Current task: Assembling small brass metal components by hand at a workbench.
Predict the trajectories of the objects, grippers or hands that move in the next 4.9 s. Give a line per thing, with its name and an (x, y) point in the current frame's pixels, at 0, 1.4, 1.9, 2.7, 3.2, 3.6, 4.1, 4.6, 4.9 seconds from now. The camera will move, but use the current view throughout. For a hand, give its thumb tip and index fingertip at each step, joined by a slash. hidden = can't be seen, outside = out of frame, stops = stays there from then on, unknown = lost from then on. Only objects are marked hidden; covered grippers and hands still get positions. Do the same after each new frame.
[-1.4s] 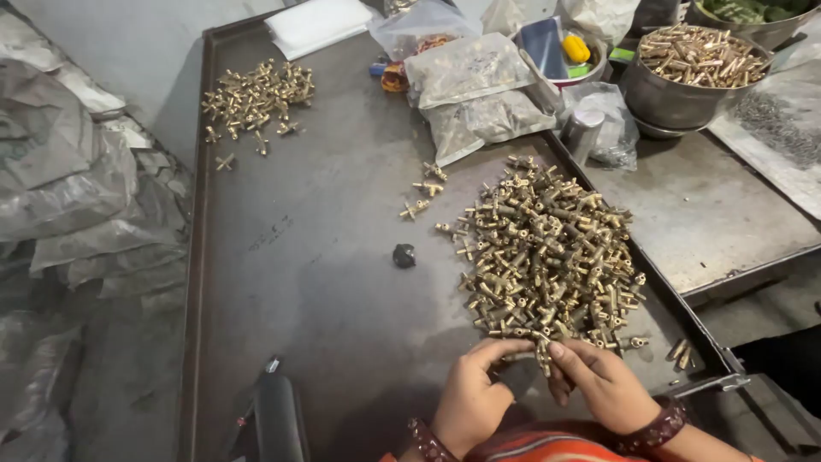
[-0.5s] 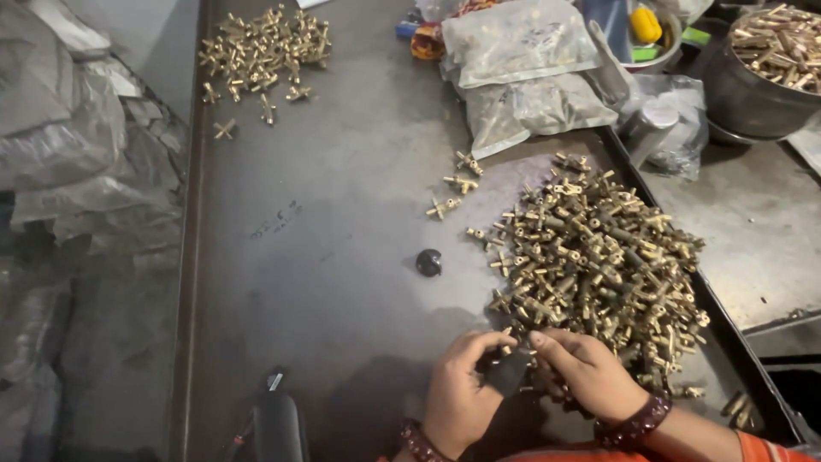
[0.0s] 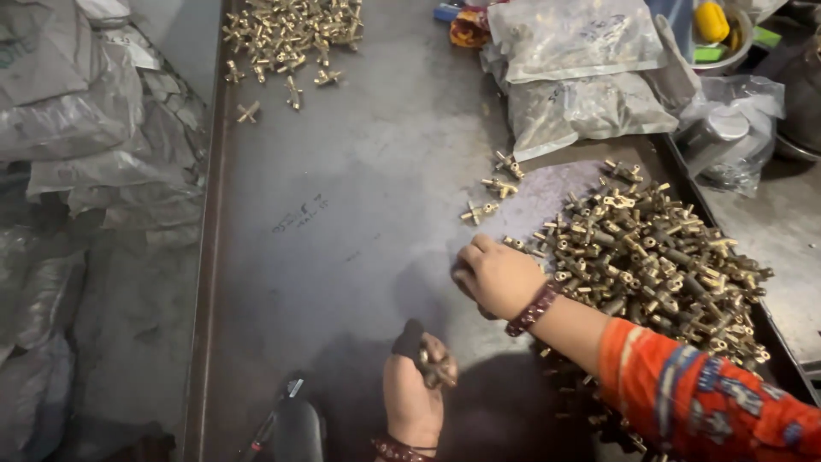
black plastic knob: (459, 271) (547, 344) (518, 341) (552, 313) (552, 319) (576, 378) (567, 387) (561, 354) (558, 356)
brass valve fitting: (434, 368) (467, 344) (476, 365) hidden hidden hidden hidden hidden hidden
brass valve fitting: (478, 212) (478, 212) (478, 212) (381, 199) (515, 323) (539, 374) (528, 378) (523, 356) (520, 359)
left hand: (409, 324)/(429, 353) (442, 341)/(460, 323) (450, 330)/(465, 339) (411, 218)/(408, 215) (504, 336)/(505, 317) (533, 395)/(524, 369) (519, 389)/(511, 371) (507, 358)/(505, 349) (497, 356)/(501, 352)
right hand: (458, 276)/(465, 263) (578, 336)/(562, 327) (551, 336)/(534, 326) (577, 325)/(561, 310) (575, 326)/(559, 312) (592, 363)/(575, 344) (586, 367)/(567, 352) (569, 373)/(571, 352) (574, 382)/(571, 373)

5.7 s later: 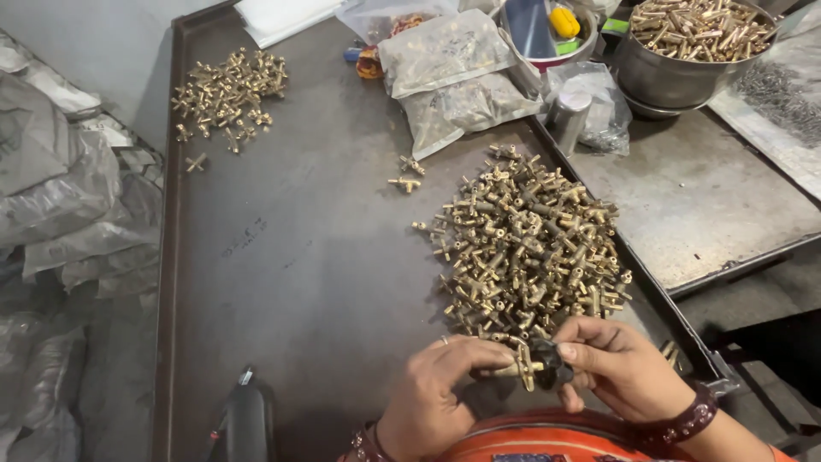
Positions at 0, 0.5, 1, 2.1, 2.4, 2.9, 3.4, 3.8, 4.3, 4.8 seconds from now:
brass valve fitting: (516, 367) (522, 376) (524, 373) (530, 372) (529, 376) (524, 368) (520, 356) (522, 375) (535, 374) (526, 375)
left hand: (498, 384)/(502, 360) (489, 396)/(508, 362) (521, 393)/(518, 364) (522, 389)/(525, 363) (525, 391)/(523, 363) (524, 387)/(521, 357) (515, 390)/(507, 345) (513, 392)/(524, 358) (530, 404)/(544, 363) (525, 393)/(526, 357)
right hand: (568, 346)/(561, 354) (574, 377)/(568, 368) (579, 385)/(583, 368) (576, 360)/(566, 364) (576, 376)/(563, 362) (576, 376)/(565, 353) (566, 366)/(558, 373) (559, 353)/(552, 365) (564, 351)/(557, 370) (560, 341)/(559, 367)

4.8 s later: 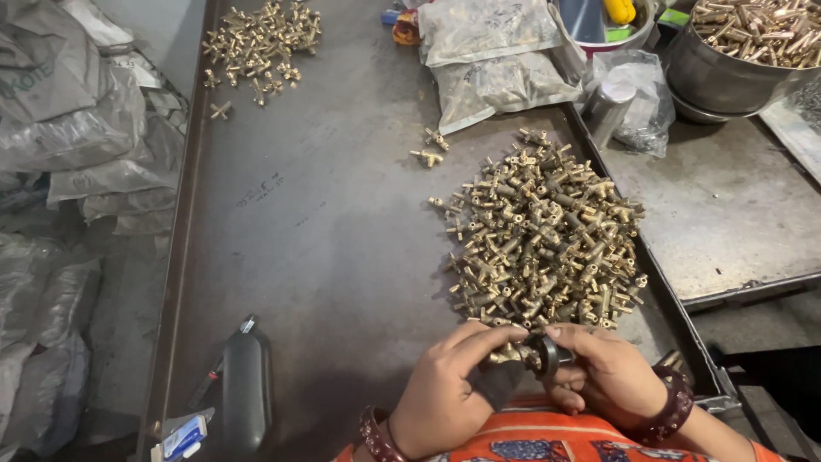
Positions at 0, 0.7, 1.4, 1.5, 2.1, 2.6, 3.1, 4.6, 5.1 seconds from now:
black plastic knob: (548, 354) (551, 326) (541, 326) (538, 352) (536, 337) (540, 340) (539, 336) (530, 307) (526, 311)
brass valve fitting: (516, 354) (488, 325) (465, 327) (466, 328) (477, 350) (442, 308) (321, 137) hidden hidden
brass valve fitting: hidden hidden hidden hidden hidden hidden hidden (515, 328) (500, 317)
left hand: (512, 371)/(518, 336) (467, 346)/(484, 316) (450, 326)/(463, 309) (452, 327)/(463, 310) (460, 320)/(471, 339) (422, 316)/(435, 297) (358, 197)/(362, 170) (507, 306)/(522, 310) (527, 325)/(525, 279)
right hand: (556, 329)/(550, 354) (549, 357)/(538, 307) (562, 335)/(534, 310) (553, 338)/(541, 324) (563, 325)/(539, 317) (563, 331)/(546, 320) (560, 328)/(546, 318) (549, 319)/(534, 286) (546, 318)/(537, 301)

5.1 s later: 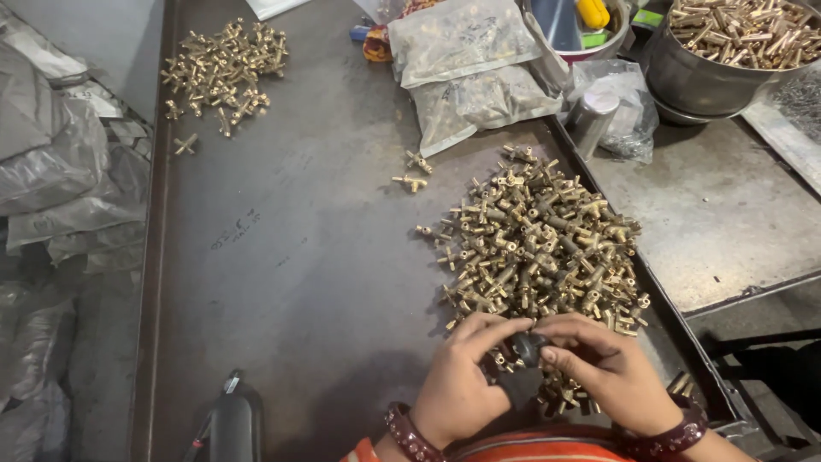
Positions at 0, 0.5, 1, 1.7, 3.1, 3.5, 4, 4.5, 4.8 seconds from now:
black plastic knob: (529, 348) (556, 333) (571, 323) (564, 346) (550, 376) (539, 390) (548, 378) (545, 363) (547, 374)
brass valve fitting: (503, 361) (458, 311) hidden hidden hidden hidden hidden hidden hidden
brass valve fitting: (430, 232) (430, 232) (430, 232) (525, 362) (523, 377) (516, 387) (524, 382) (513, 371) (517, 379)
left hand: (534, 376)/(527, 323) (448, 311)/(454, 292) (416, 243)/(427, 217) (512, 370)/(507, 347) (496, 371)/(517, 370) (496, 374)/(511, 380) (500, 408)/(524, 374) (500, 398)/(503, 362) (508, 403)/(511, 373)
right hand: (550, 355)/(539, 336) (581, 341)/(566, 325) (600, 330)/(581, 311) (595, 348)/(563, 331) (573, 390)/(573, 368) (571, 404)/(564, 390) (573, 375)/(564, 370) (569, 370)/(554, 348) (571, 382)/(564, 361)

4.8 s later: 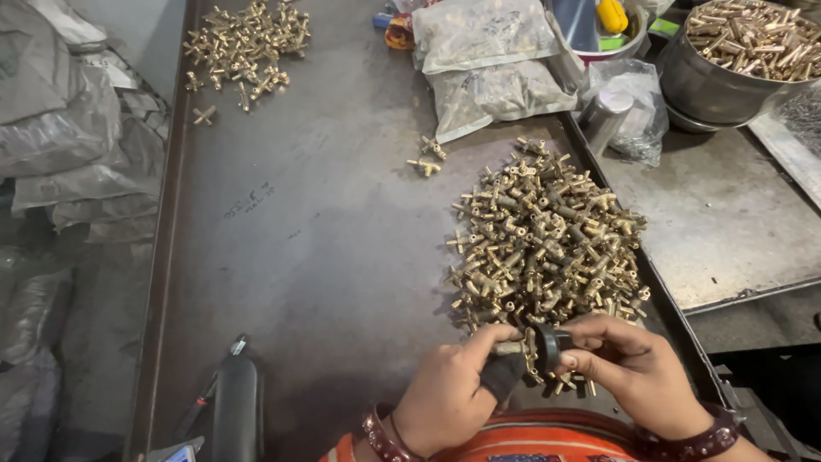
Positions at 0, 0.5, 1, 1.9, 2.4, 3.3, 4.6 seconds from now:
black plastic knob: (548, 349) (542, 350) (544, 346) (553, 330) (558, 317) (545, 329) (530, 343)
brass valve fitting: (520, 349) (518, 350) (519, 343) (329, 131) hidden hidden hidden
brass valve fitting: (459, 241) (459, 241) (459, 241) (459, 241) (453, 259) (515, 334) (508, 349)
left hand: (513, 364)/(517, 338) (502, 355)/(516, 361) (503, 359)/(518, 327) (391, 213)/(388, 183) (422, 282)/(439, 256) (483, 366)/(511, 313) (489, 339)/(505, 330)
right hand: (571, 358)/(564, 338) (566, 367)/(564, 341) (569, 353)/(557, 341) (578, 332)/(566, 323) (581, 323)/(568, 315) (569, 335)/(555, 325) (554, 364)/(556, 342)

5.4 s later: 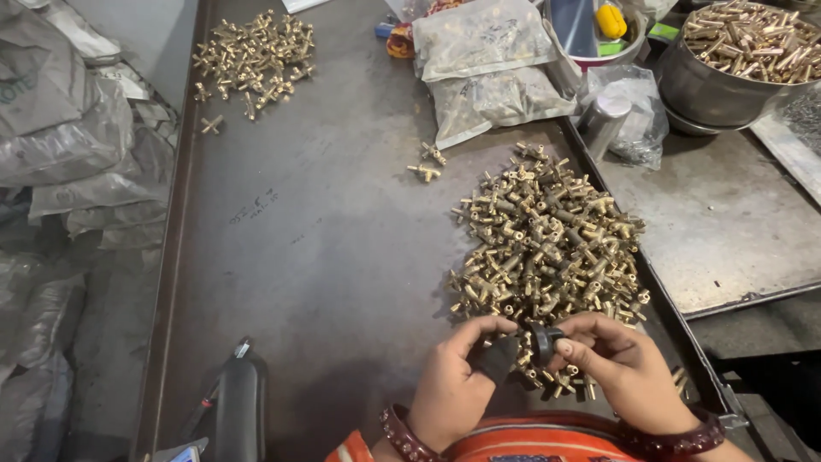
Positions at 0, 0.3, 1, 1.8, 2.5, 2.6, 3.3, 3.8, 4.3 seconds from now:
black plastic knob: (543, 344) (557, 322) (551, 325) (537, 323) (539, 354) (536, 349) (533, 356) (537, 351) (553, 336)
brass valve fitting: (521, 346) (475, 329) hidden hidden hidden hidden hidden hidden hidden
brass valve fitting: (425, 172) (425, 172) (423, 167) (494, 305) (517, 350) (514, 347) (511, 356) (517, 351) (460, 337)
left hand: (508, 348)/(514, 329) (457, 339)/(477, 304) (421, 175)/(410, 177) (463, 339)/(486, 290) (485, 386)/(513, 331) (490, 376)/(510, 326) (483, 363)/(500, 361) (495, 365)/(516, 332) (451, 329)/(471, 305)
right hand: (567, 347)/(557, 332) (579, 333)/(573, 315) (571, 331)/(565, 316) (562, 329)/(553, 312) (563, 362)/(552, 341) (563, 362)/(553, 346) (555, 374)/(555, 350) (558, 367)/(557, 345) (571, 342)/(563, 329)

